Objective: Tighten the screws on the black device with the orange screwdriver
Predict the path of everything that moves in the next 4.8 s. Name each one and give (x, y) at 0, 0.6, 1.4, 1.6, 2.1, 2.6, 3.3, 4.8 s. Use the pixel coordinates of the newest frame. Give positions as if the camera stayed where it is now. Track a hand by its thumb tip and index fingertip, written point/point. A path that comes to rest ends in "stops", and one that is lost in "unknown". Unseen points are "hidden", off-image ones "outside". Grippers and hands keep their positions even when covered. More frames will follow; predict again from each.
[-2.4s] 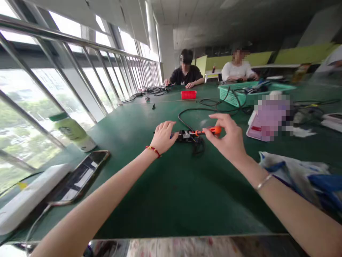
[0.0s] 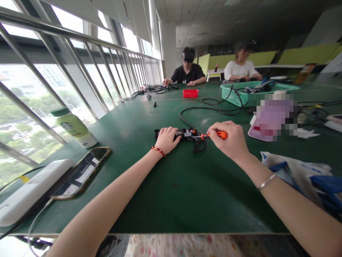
orange screwdriver: (212, 136) (212, 134) (211, 127) (211, 129) (210, 126) (212, 127) (212, 125) (214, 133)
right hand: (211, 131)/(208, 137) (211, 131)/(209, 135) (211, 128)/(212, 118) (211, 128)/(212, 119) (212, 129)/(212, 115) (212, 129)/(214, 117) (213, 128)/(213, 116) (210, 128)/(211, 126)

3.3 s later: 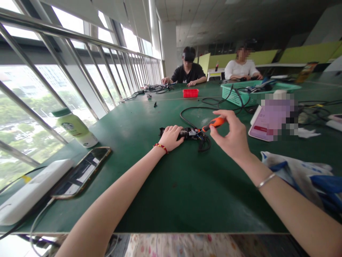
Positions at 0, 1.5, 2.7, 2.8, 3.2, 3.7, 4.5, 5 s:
orange screwdriver: (212, 125) (213, 132) (214, 132) (212, 130) (212, 130) (211, 125) (211, 125) (214, 132)
right hand: (212, 128)/(212, 115) (210, 128)/(210, 125) (210, 128)/(210, 125) (211, 128)/(211, 120) (211, 128)/(211, 121) (212, 129)/(213, 115) (212, 129)/(210, 120) (210, 128)/(210, 124)

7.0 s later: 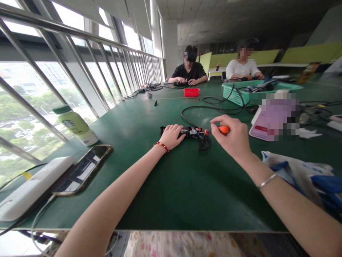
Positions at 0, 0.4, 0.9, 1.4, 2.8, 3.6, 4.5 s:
orange screwdriver: (215, 131) (215, 131) (214, 128) (212, 124) (214, 132) (214, 132) (194, 148)
black corded device: (182, 131) (182, 131) (182, 131) (182, 131) (182, 131) (182, 131) (146, 127)
left hand: (185, 135)/(184, 129) (184, 135)/(184, 129) (184, 135)/(184, 129) (184, 135)/(184, 129) (184, 135)/(184, 129) (184, 135)/(184, 129) (151, 130)/(144, 132)
right hand: (213, 126)/(212, 124) (212, 127)/(212, 125) (213, 128)/(212, 120) (214, 128)/(212, 116) (209, 129)/(207, 124) (210, 128)/(209, 126) (192, 155)/(187, 150)

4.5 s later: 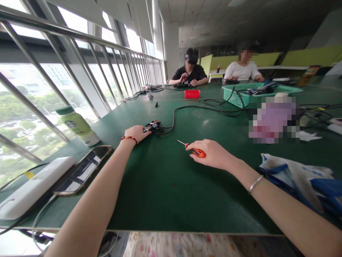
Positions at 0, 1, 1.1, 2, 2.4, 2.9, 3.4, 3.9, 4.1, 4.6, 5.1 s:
orange screwdriver: (194, 150) (193, 149) (193, 149) (206, 135) (207, 134) (205, 139) (204, 140) (205, 141) (205, 139) (208, 135) (207, 136)
black corded device: (147, 128) (126, 126) (126, 126) (177, 131) (181, 131) (183, 131) (183, 131) (183, 131) (183, 130) (181, 131) (180, 130)
left hand: (151, 132)/(144, 133) (124, 130)/(118, 124) (123, 130)/(118, 124) (176, 134)/(175, 127) (177, 131)/(177, 125) (143, 130)/(144, 124) (130, 133)/(134, 133) (158, 137)/(158, 139) (184, 141)/(184, 143) (181, 138)/(182, 139) (188, 143)/(189, 144)
right hand: (192, 156)/(187, 151) (193, 157)/(188, 152) (193, 157)/(188, 152) (202, 138)/(201, 135) (204, 136)/(203, 136) (200, 142)/(200, 140) (199, 144)/(200, 140) (199, 144)/(200, 141) (200, 141)/(200, 140) (202, 137)/(201, 138) (202, 138)/(200, 139)

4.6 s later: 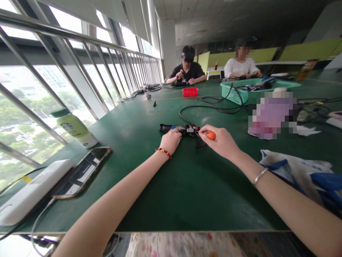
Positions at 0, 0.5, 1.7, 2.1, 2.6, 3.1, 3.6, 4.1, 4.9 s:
orange screwdriver: (207, 133) (206, 134) (202, 138) stops
left hand: (180, 137)/(181, 138) (187, 142)/(188, 142) (182, 129)/(183, 130) (181, 128)/(184, 129) (182, 130)/(185, 130) (164, 132)/(167, 133) (174, 136)/(173, 133) (178, 136)/(176, 135) (180, 136)/(180, 135)
right hand: (201, 135)/(200, 136) (201, 136)/(199, 137) (196, 140)/(194, 140) (196, 140)/(194, 140) (196, 141)/(194, 141) (195, 142)/(193, 141) (194, 143)/(193, 142) (195, 144)/(193, 142) (196, 142)/(194, 139)

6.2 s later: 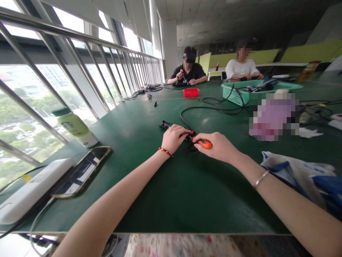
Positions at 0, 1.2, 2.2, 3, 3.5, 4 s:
orange screwdriver: (201, 142) (209, 135) (208, 133) (208, 134) (208, 133) (207, 130)
left hand: (187, 134)/(188, 133) (183, 138)/(180, 128) stops
right hand: (196, 146)/(194, 144) (206, 135)/(207, 137) (207, 134)/(210, 127) (203, 132)/(207, 127) (205, 131)/(207, 126) (205, 131)/(208, 119)

